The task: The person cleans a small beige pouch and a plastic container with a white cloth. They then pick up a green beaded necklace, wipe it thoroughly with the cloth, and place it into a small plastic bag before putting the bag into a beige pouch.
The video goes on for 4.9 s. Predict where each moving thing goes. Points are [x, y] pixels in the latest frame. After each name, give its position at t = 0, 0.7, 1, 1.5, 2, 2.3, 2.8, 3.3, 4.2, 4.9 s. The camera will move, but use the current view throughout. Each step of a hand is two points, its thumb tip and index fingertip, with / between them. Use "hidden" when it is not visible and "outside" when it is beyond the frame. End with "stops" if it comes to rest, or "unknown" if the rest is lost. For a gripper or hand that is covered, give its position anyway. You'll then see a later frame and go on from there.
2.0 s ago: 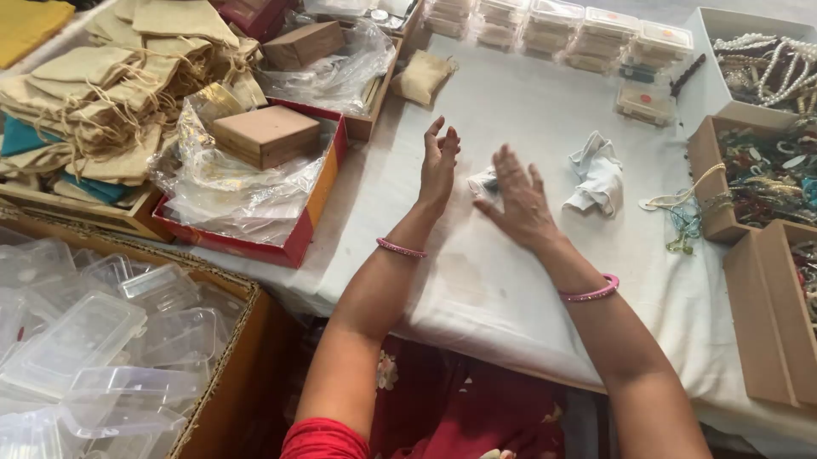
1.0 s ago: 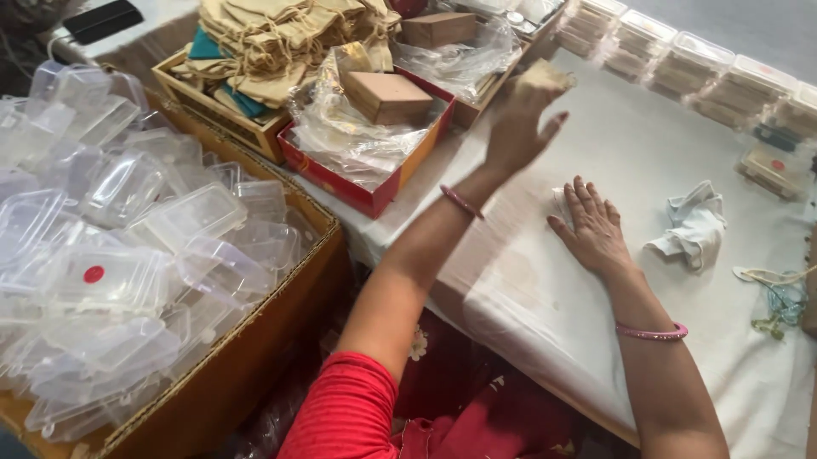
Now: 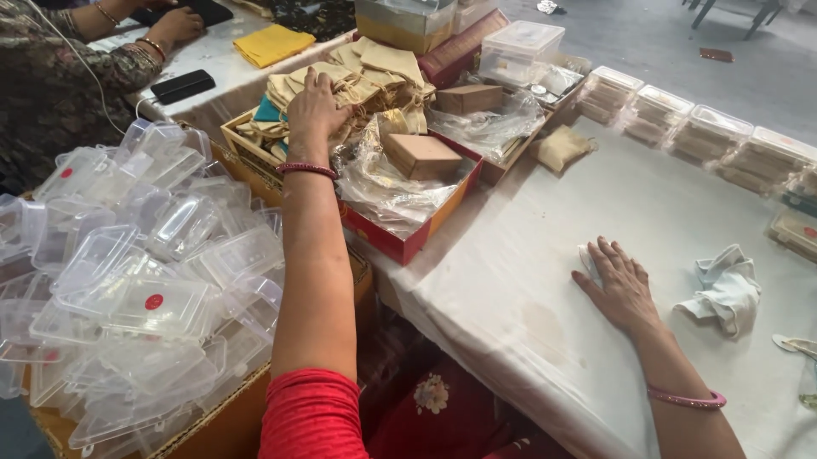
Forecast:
beige drawstring pouch: hidden [319, 79] [318, 82] [338, 73] [579, 212] [583, 218] [586, 221] [600, 228] [603, 234] [614, 240]
small plastic bag with green necklace: [590, 259] [590, 259] [590, 259] [590, 259] [590, 259] [590, 259] [613, 256] [644, 252] [602, 251] [605, 253]
left hand: [351, 109]/[321, 78] [345, 96]/[326, 93] [341, 101]/[324, 91] [358, 83]/[337, 70] [594, 236]/[585, 229] [589, 239]/[580, 242] [591, 240]/[593, 232] [607, 256]/[613, 250] [596, 253]/[618, 243] [606, 254]/[620, 250]
right hand: [575, 276]/[593, 243] [574, 276]/[591, 245] [574, 278]/[593, 245] [573, 278]/[593, 248] [577, 278]/[613, 235] [584, 276]/[615, 235] [581, 288]/[596, 263] [648, 258]/[651, 247] [614, 268]/[609, 255] [607, 266]/[612, 256]

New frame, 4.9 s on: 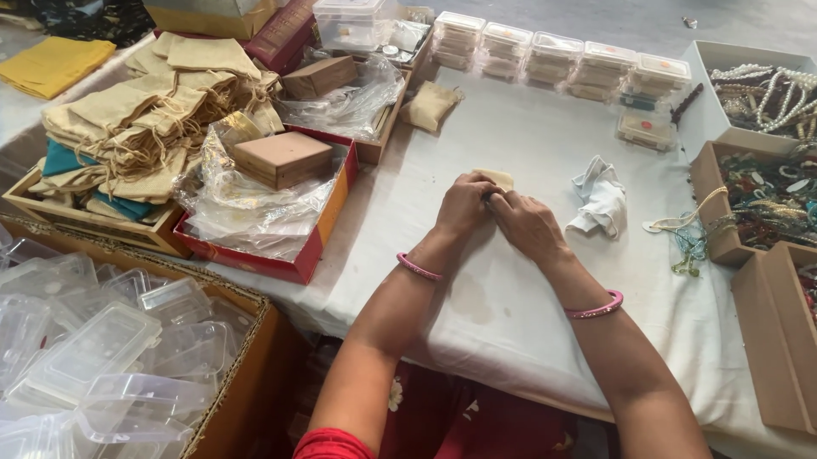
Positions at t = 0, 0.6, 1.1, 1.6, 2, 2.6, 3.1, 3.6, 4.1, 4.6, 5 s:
beige drawstring pouch: [493, 182] [497, 182] [498, 182] [494, 172] [507, 173] [502, 185] [509, 187] [491, 195] stops
left hand: [490, 197]/[500, 189] [481, 187]/[478, 160] [488, 196]/[500, 162] [497, 193]/[500, 187] [506, 194]/[492, 173] [497, 201]/[492, 179] [510, 201]/[498, 191] [484, 208]/[483, 189] [495, 210]/[496, 171] [476, 196]/[477, 192] [472, 197]/[471, 188]
right hand: [494, 209]/[495, 198] [491, 208]/[492, 192] [497, 204]/[499, 193] [507, 199]/[506, 183] [509, 197]/[512, 188] [509, 201]/[515, 191] [516, 201]/[527, 185] [487, 223]/[495, 179] [513, 222]/[512, 192] [528, 195]/[529, 192] [538, 192]/[541, 185]

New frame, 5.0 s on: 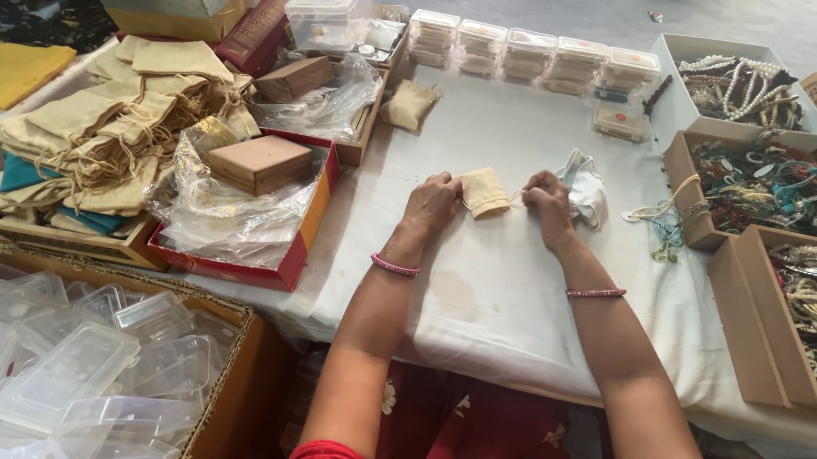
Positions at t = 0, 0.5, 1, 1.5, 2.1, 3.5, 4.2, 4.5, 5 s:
left hand: [460, 200]/[459, 191] [462, 199]/[460, 192] [471, 182]/[469, 169] [487, 203]/[491, 176] [469, 200]/[486, 172] [487, 210]/[483, 193] [484, 204]/[476, 192] [483, 203]/[472, 200] [483, 190]/[479, 169]
right hand: [526, 193]/[529, 186] [483, 206]/[479, 198] [481, 208]/[483, 203] [494, 220]/[488, 196] [483, 208]/[485, 199] [488, 201]/[494, 193] [491, 201]/[494, 199] [492, 197]/[496, 195] [489, 198]/[489, 183]

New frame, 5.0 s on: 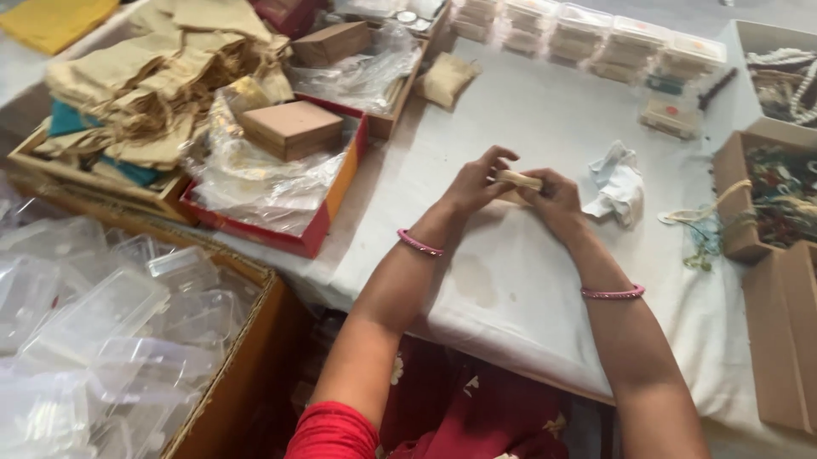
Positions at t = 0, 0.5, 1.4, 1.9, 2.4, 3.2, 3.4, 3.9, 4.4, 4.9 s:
beige drawstring pouch: [518, 181] [506, 180] [505, 174] [517, 185] [553, 179] [560, 185] [562, 186] [504, 193] [512, 193] [506, 198]
clear hinged plastic container: hidden hidden [93, 305] [460, 162] [506, 168] [499, 160] [499, 162] [518, 171] [511, 189] [508, 194]
left hand: [515, 181]/[513, 159] [471, 189]/[470, 180] [122, 313]/[100, 258] [443, 205]/[496, 126] [509, 184]/[476, 146] [497, 187]/[478, 137] [497, 189]/[476, 134] [514, 214]/[501, 147] [510, 208]/[497, 161] [506, 225]/[510, 188]
right hand: [520, 190]/[522, 174] [521, 180]/[514, 179] [518, 177]/[513, 172] [526, 190]/[521, 177] [564, 167]/[562, 159] [552, 193]/[560, 186] [562, 200]/[571, 179] [514, 199]/[510, 191] [537, 195]/[532, 180] [523, 202]/[522, 194]

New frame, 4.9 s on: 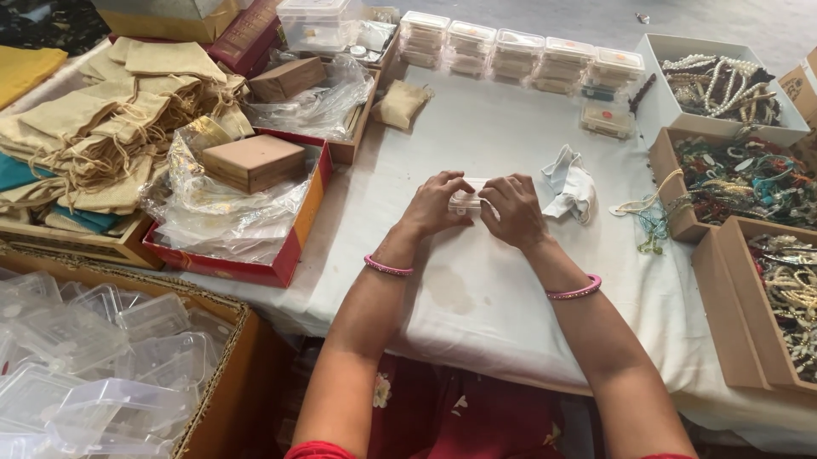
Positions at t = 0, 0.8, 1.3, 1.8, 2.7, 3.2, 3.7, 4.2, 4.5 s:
white cloth: [568, 186] [460, 180] [487, 182] [500, 192] [485, 184] [489, 193] [489, 191] [503, 183] [485, 190]
left hand: [471, 226]/[470, 191] [474, 221]/[460, 168] [478, 226]/[452, 148] [478, 227]/[455, 148] [476, 229]/[456, 147] [474, 230]/[460, 151] stops
right hand: [484, 202]/[482, 194] [477, 201]/[458, 186] [494, 197]/[485, 185] [504, 196]/[500, 198] [482, 200]/[477, 184] [498, 196]/[491, 201] [469, 211]/[457, 202] [492, 191]/[491, 180] [477, 208]/[465, 202]

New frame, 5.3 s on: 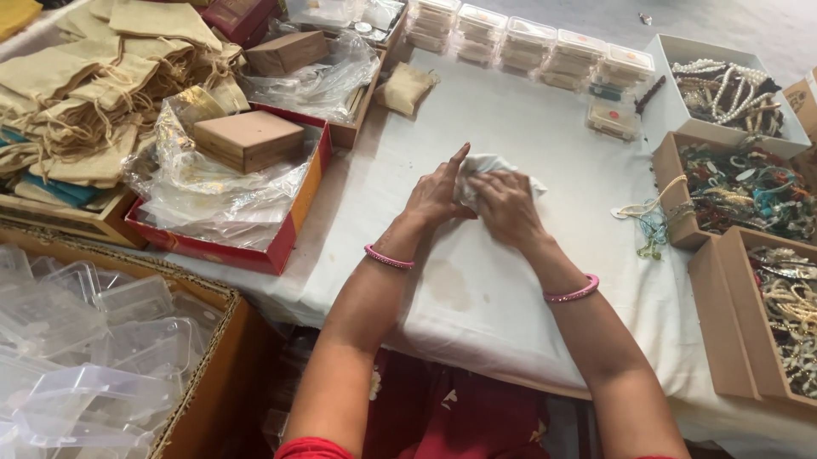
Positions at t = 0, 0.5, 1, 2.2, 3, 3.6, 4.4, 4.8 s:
beige drawstring pouch: hidden hidden [488, 183] [471, 179] hidden hidden hidden [483, 173]
clear hinged plastic container: [468, 186] [471, 187] [486, 184] [475, 177] [483, 133] [484, 141] [475, 137] [483, 170]
white cloth: [490, 175] [506, 171] [497, 201] [498, 176] [472, 149] [483, 148] [469, 157] [519, 129]
left hand: [475, 221]/[468, 142] [474, 220]/[470, 146] [455, 201]/[468, 152] [472, 203]/[465, 162] [450, 137]/[475, 140] [460, 147]/[486, 157] [471, 151]/[478, 148] [491, 178]/[491, 160]
right hand: [481, 196]/[471, 179] [479, 181]/[489, 169] [457, 212]/[468, 205] [510, 167]/[502, 173] [462, 201]/[465, 165] [467, 200]/[478, 158] [470, 197]/[469, 172] [508, 170]/[520, 136]

